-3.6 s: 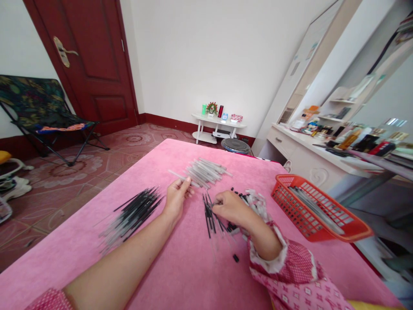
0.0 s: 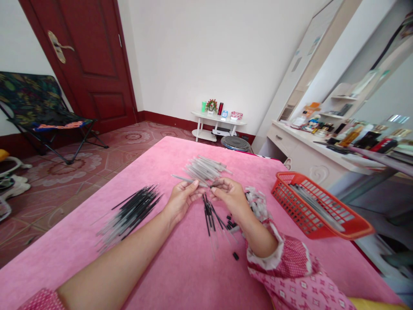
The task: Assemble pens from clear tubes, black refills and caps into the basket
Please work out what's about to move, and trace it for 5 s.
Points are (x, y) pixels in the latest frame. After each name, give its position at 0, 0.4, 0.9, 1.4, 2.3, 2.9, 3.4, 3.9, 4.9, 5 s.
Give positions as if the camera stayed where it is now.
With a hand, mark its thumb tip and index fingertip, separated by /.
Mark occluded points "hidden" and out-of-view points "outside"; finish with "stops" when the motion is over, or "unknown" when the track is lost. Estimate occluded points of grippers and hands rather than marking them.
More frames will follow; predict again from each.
clear pen tube: (191, 182) (190, 181) (192, 182) (193, 183) (194, 183) (194, 183) (195, 184) (202, 182) (217, 187) (217, 187)
small black pen cap: (212, 187) (210, 187) (210, 189) (210, 190) (210, 191) (210, 191) (210, 192) (195, 199) hidden hidden
translucent gray pen cap: hidden hidden hidden hidden hidden hidden hidden (246, 189) (239, 176) (237, 177)
left hand: (199, 183)/(200, 183) (200, 183)/(200, 184) (202, 186)/(202, 184) (203, 187)/(203, 184) (203, 187)/(204, 185) (203, 186)/(203, 185) (203, 188)/(205, 186) (202, 184)/(209, 182) (206, 189)/(209, 195) (206, 189)/(210, 195)
right hand: (212, 188)/(213, 186) (210, 189)/(213, 187) (210, 188)/(212, 190) (211, 186)/(211, 197) (211, 186)/(212, 197) (210, 187)/(210, 198) (210, 187)/(209, 201) (243, 194)/(244, 193) (238, 181)/(233, 178) (237, 182)/(231, 179)

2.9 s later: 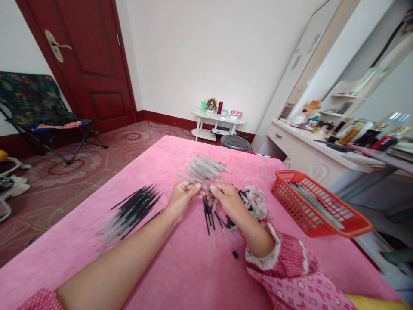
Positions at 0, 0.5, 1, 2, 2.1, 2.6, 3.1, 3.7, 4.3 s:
clear pen tube: (193, 182) (194, 183) (201, 181) (216, 186) (216, 185) (214, 185) (212, 187) (207, 191) (230, 172)
small black pen cap: (209, 190) (209, 191) (195, 198) hidden hidden hidden hidden hidden hidden
translucent gray pen cap: hidden hidden (245, 187) (238, 175) (237, 175) (231, 177) (227, 182) (224, 188) (240, 179)
left hand: (202, 185)/(203, 184) (203, 187)/(204, 185) (201, 183)/(208, 181) (206, 188)/(209, 194) (206, 188)/(209, 194) (204, 186)/(198, 197) (205, 188)/(195, 199) (204, 188)/(202, 198) (184, 173)/(200, 180)
right hand: (209, 186)/(210, 197) (210, 186)/(208, 200) (243, 193)/(244, 192) (237, 180)/(232, 177) (236, 181)/(231, 178) (231, 181)/(225, 179) (229, 185)/(221, 186) (222, 191)/(217, 192) (239, 184)/(238, 184)

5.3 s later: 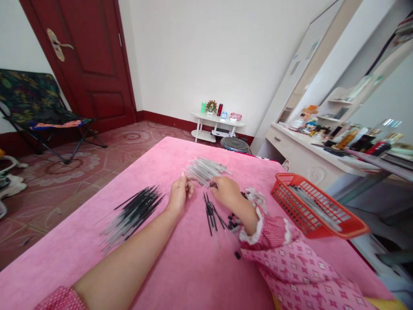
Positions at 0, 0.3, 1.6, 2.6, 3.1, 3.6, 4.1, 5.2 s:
black pen refill: hidden hidden (215, 201) (203, 185) (202, 184) hidden hidden hidden
small black pen cap: hidden hidden hidden (235, 196) (231, 197) (216, 187) stops
left hand: (185, 174)/(198, 181) (188, 175)/(198, 182) (196, 179)/(197, 183) (192, 178)/(192, 179) (189, 178)/(189, 178) (199, 182)/(198, 183) (201, 183)/(199, 184) (203, 185)/(202, 183)
right hand: (215, 189)/(213, 187) (212, 188)/(212, 188) (221, 206)/(221, 209) (239, 202)/(236, 201) (235, 202)/(232, 200) (218, 191)/(215, 188) (215, 192)/(212, 190) (217, 186)/(214, 194)

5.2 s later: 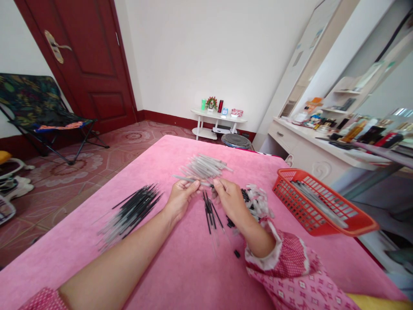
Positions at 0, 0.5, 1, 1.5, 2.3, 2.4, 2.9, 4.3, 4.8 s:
small black pen cap: (212, 186) (210, 184) (210, 185) (210, 186) hidden hidden hidden (198, 198) (194, 199)
left hand: (200, 183)/(199, 180) (199, 183)/(198, 180) (199, 183)/(198, 180) (199, 183)/(198, 180) (201, 184)/(199, 181) (200, 183)/(199, 181) (200, 184)/(199, 182) (199, 181)/(204, 185) (199, 181)/(202, 190)
right hand: (214, 183)/(212, 192) (211, 186)/(211, 192) (212, 184)/(211, 194) (211, 186)/(212, 194) (211, 186)/(212, 198) (210, 186)/(212, 197) (208, 188)/(212, 197) (203, 196)/(208, 205) (203, 199)/(207, 205)

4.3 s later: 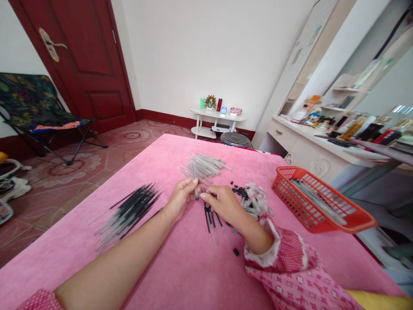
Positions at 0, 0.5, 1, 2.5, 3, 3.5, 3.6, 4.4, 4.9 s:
left hand: (198, 180)/(203, 184) (198, 179)/(201, 189) (199, 180)/(200, 192) (201, 182)/(206, 187) stops

